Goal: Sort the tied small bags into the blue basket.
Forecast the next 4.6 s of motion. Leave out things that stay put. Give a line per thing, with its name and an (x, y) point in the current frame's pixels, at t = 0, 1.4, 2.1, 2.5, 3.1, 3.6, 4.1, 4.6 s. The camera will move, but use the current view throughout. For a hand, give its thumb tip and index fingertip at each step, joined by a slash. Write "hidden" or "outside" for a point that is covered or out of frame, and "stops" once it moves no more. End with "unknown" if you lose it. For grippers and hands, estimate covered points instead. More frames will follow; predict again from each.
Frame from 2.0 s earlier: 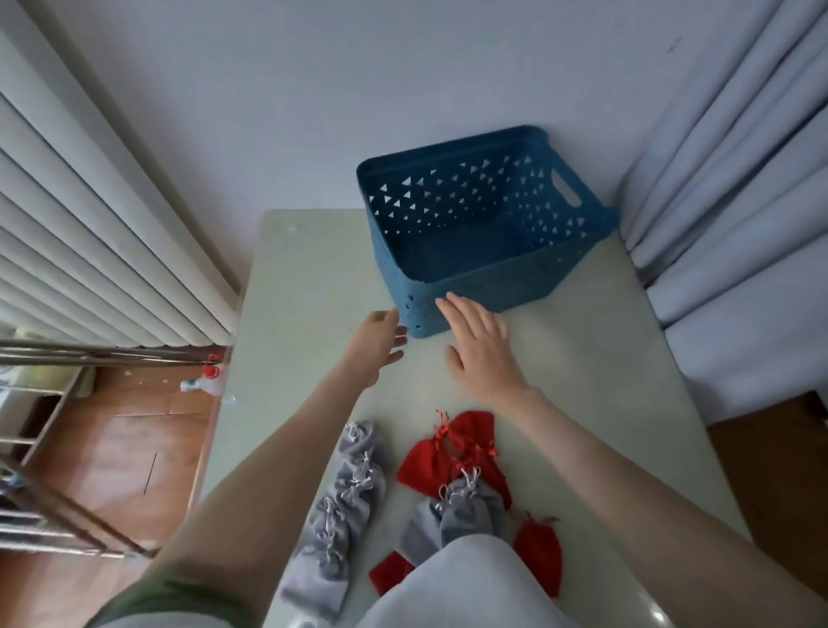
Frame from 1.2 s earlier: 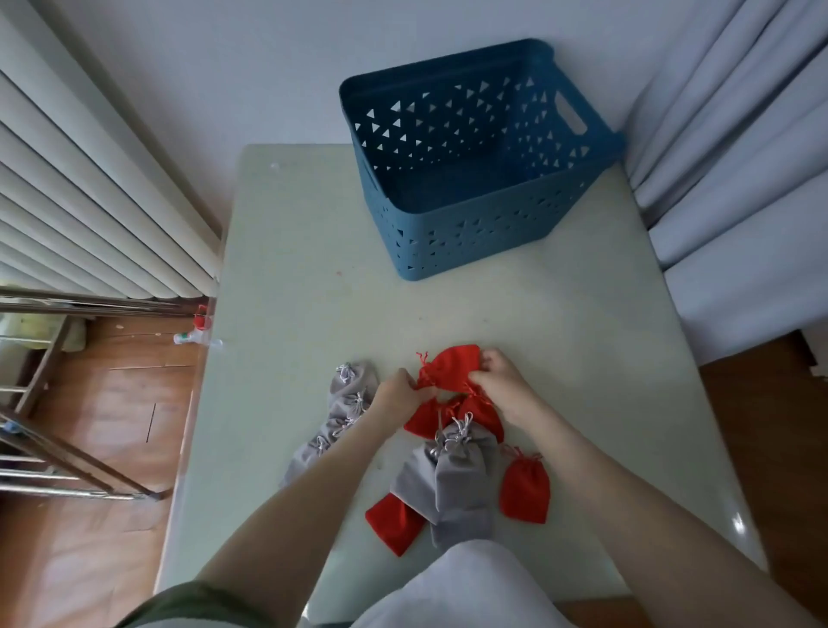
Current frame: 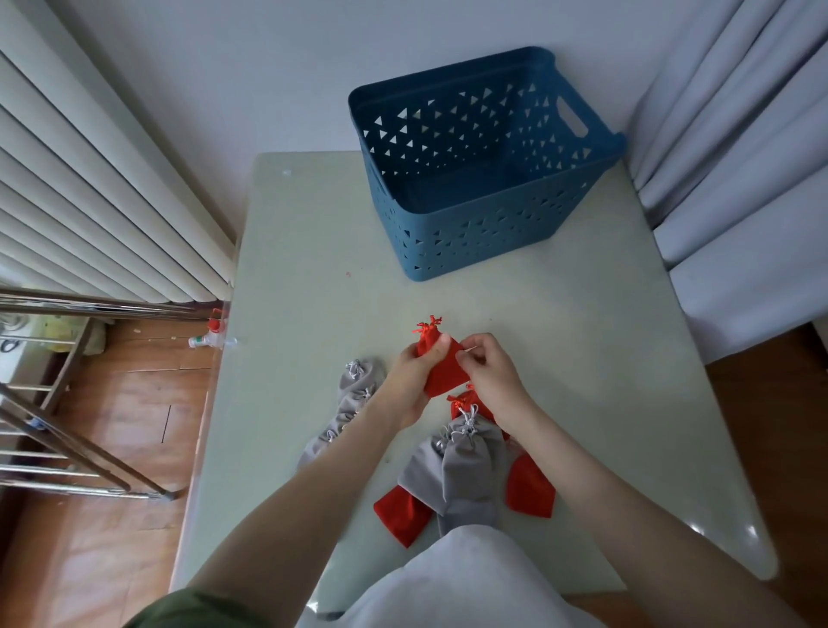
red drawstring pouch: (437, 369) (407, 387) hidden hidden hidden hidden hidden hidden
red drawstring pouch: (444, 364) (408, 385) hidden hidden hidden hidden hidden hidden
red drawstring pouch: (471, 405) (469, 390) (436, 378) (430, 388) (387, 393) (380, 394) hidden hidden
red drawstring pouch: hidden (430, 415) hidden hidden (432, 397) (433, 404) (401, 404) (377, 409)
left hand: (442, 335)/(453, 348) (410, 373)/(406, 371) (435, 372)/(442, 362) (416, 357)/(431, 366) (392, 393)/(390, 380) (383, 391)/(385, 379) (387, 389)/(397, 377) (368, 386)/(391, 388)
right hand: (461, 349)/(460, 346) (469, 388)/(468, 370) (441, 371)/(432, 351) (432, 382)/(435, 367) (444, 405)/(420, 381) (435, 400)/(437, 385) (402, 390)/(411, 384) (387, 398)/(398, 400)

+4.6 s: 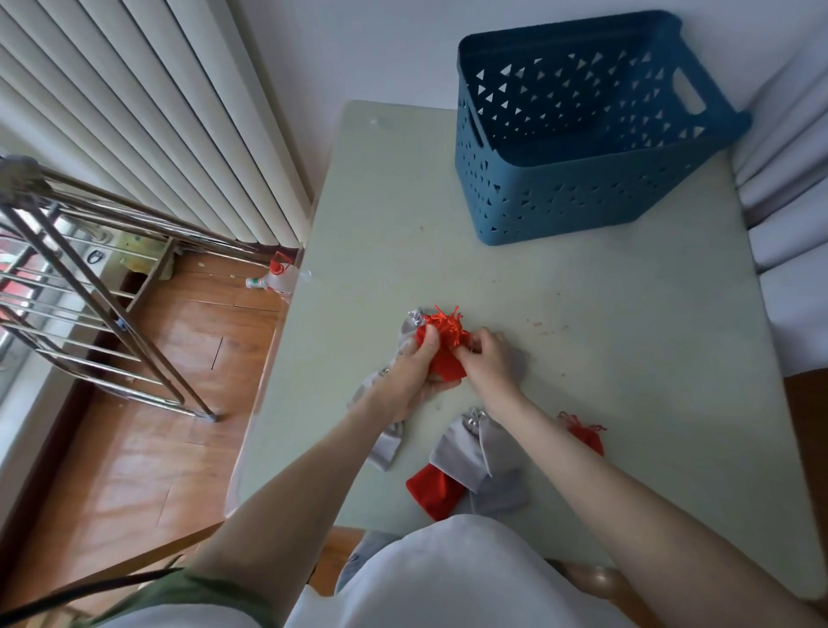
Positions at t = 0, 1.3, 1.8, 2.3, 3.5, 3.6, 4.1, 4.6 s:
blue plastic basket: (587, 132) (587, 132) (587, 132) (587, 132) (587, 132) (587, 132) (587, 132) (576, 118)
red drawstring pouch: (445, 352) (414, 351) hidden hidden hidden hidden hidden hidden
red drawstring pouch: (436, 491) (481, 343) (476, 354) (505, 350) hidden hidden hidden hidden
red drawstring pouch: (586, 439) (586, 439) (586, 439) (586, 439) (544, 356) (540, 344) (553, 257) (589, 121)
left hand: (439, 329)/(458, 337) (404, 351)/(415, 359) (468, 338)/(474, 333) (500, 332)/(514, 332) (531, 349)/(546, 339) (531, 335)/(543, 325) (528, 208)/(526, 251) (476, 149)/(478, 104)
right hand: (451, 346)/(462, 350) (490, 340)/(498, 342) (477, 347)/(495, 311) (498, 346)/(524, 326) (535, 343)/(544, 333) (530, 330)/(549, 317) (542, 257)/(550, 227) (577, 120)/(591, 85)

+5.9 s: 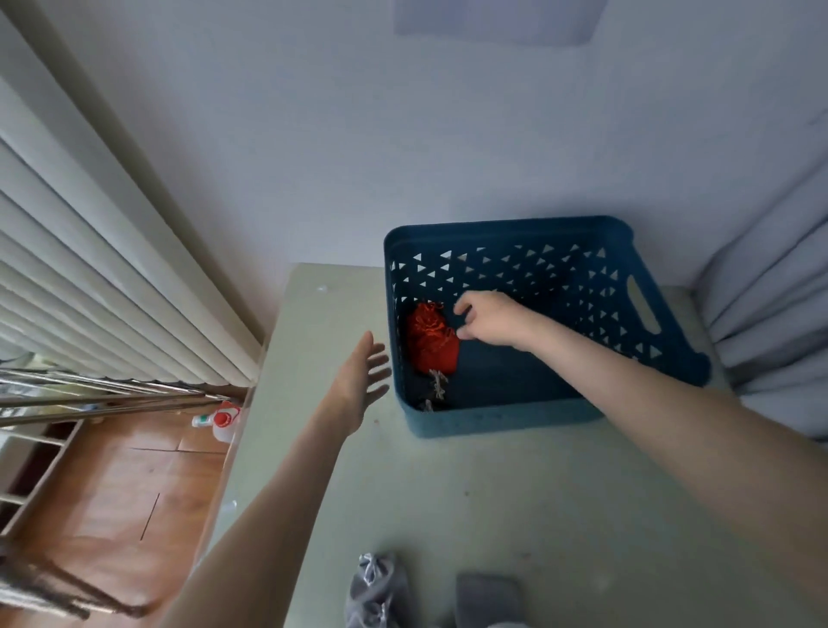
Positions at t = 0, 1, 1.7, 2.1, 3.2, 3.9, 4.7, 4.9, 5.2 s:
gray drawstring pouch: (489, 601) (489, 601) (489, 601) (489, 601) outside outside hidden hidden hidden
gray drawstring pouch: outside outside outside outside outside outside (495, 605) (504, 538) (530, 333)
left hand: (374, 336)/(391, 349) outside outside outside outside outside (487, 618)/(509, 577) (506, 529)/(532, 482) (453, 277)/(449, 276)
right hand: (455, 334)/(454, 311) outside outside outside/(477, 626) outside outside (502, 613)/(501, 562) (526, 566)/(503, 499) (535, 342)/(531, 297)

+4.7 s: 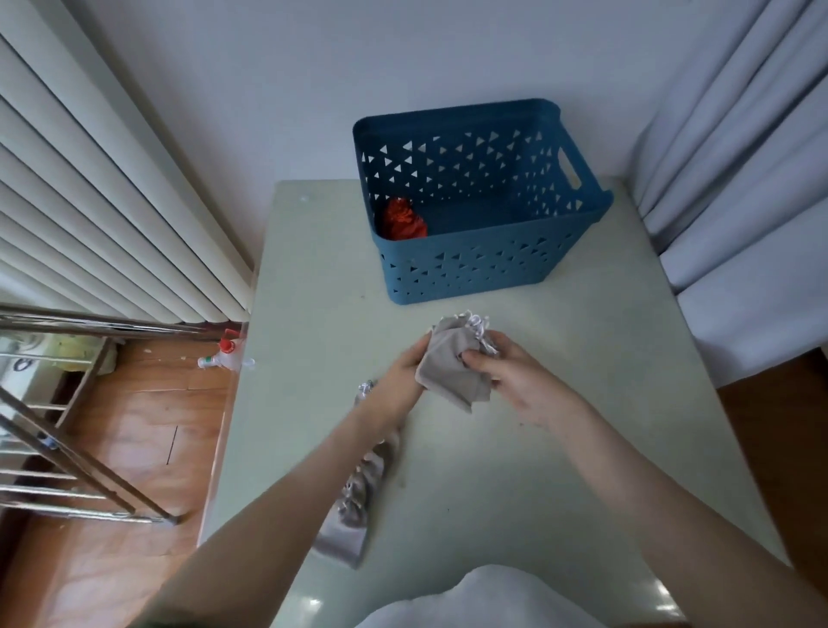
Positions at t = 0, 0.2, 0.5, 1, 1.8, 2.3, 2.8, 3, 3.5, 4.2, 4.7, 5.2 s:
gray drawstring pouch: (455, 364) (453, 288) (467, 157) (441, 218) (442, 209) stops
bunch of gray drawstring pouches: (360, 486) (360, 486) (360, 486) (360, 486) (360, 486) (373, 466) (394, 419) (393, 419) (393, 413) (393, 403) (391, 392) (393, 370)
left hand: (447, 357)/(459, 327) (451, 278)/(467, 248) (402, 113)/(402, 122) (367, 171)/(366, 118) (319, 305)/(338, 294) (344, 526)/(323, 464) (366, 456)/(364, 456) (381, 458)/(377, 458) (382, 453)/(384, 450) (348, 429)/(348, 394) (344, 381)/(342, 383) (363, 357)/(366, 347)
right hand: (458, 357)/(458, 337) (462, 287)/(449, 265) (470, 169)/(467, 139) (445, 213)/(443, 206) (369, 204)/(364, 200) (381, 518)/(379, 520) (425, 457)/(429, 443) (424, 471)/(422, 457) (422, 449)/(427, 440) (412, 414)/(408, 375) (416, 387)/(402, 377) (398, 357)/(381, 349)

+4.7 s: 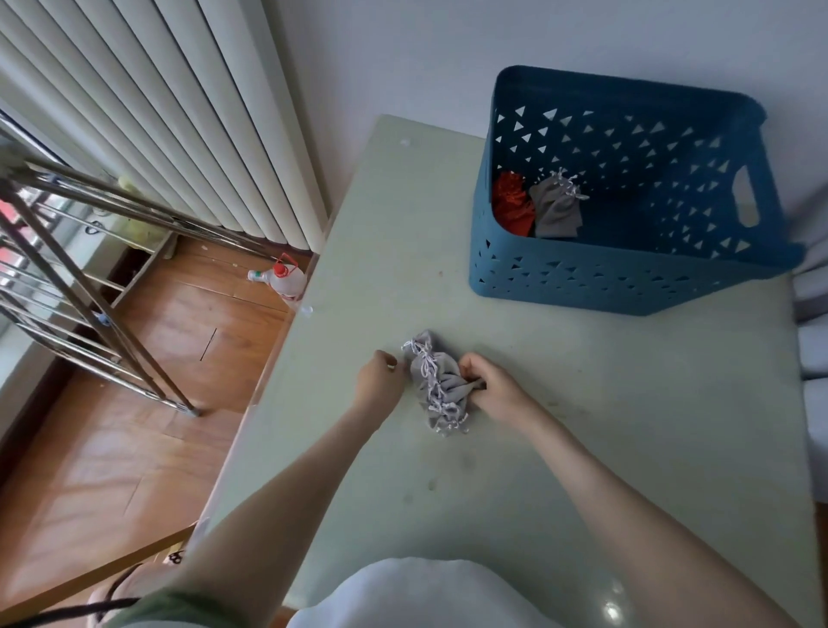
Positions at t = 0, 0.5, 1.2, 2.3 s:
bunch of gray drawstring pouches: (439, 382) (451, 352) (602, 197) (569, 220)
left hand: (399, 362)/(394, 362) (429, 348)/(436, 338) (566, 176)/(574, 183) (539, 198)/(536, 208)
right hand: (474, 395)/(465, 382) (465, 357)/(448, 343) (623, 217)/(603, 217) (588, 249)/(598, 243)

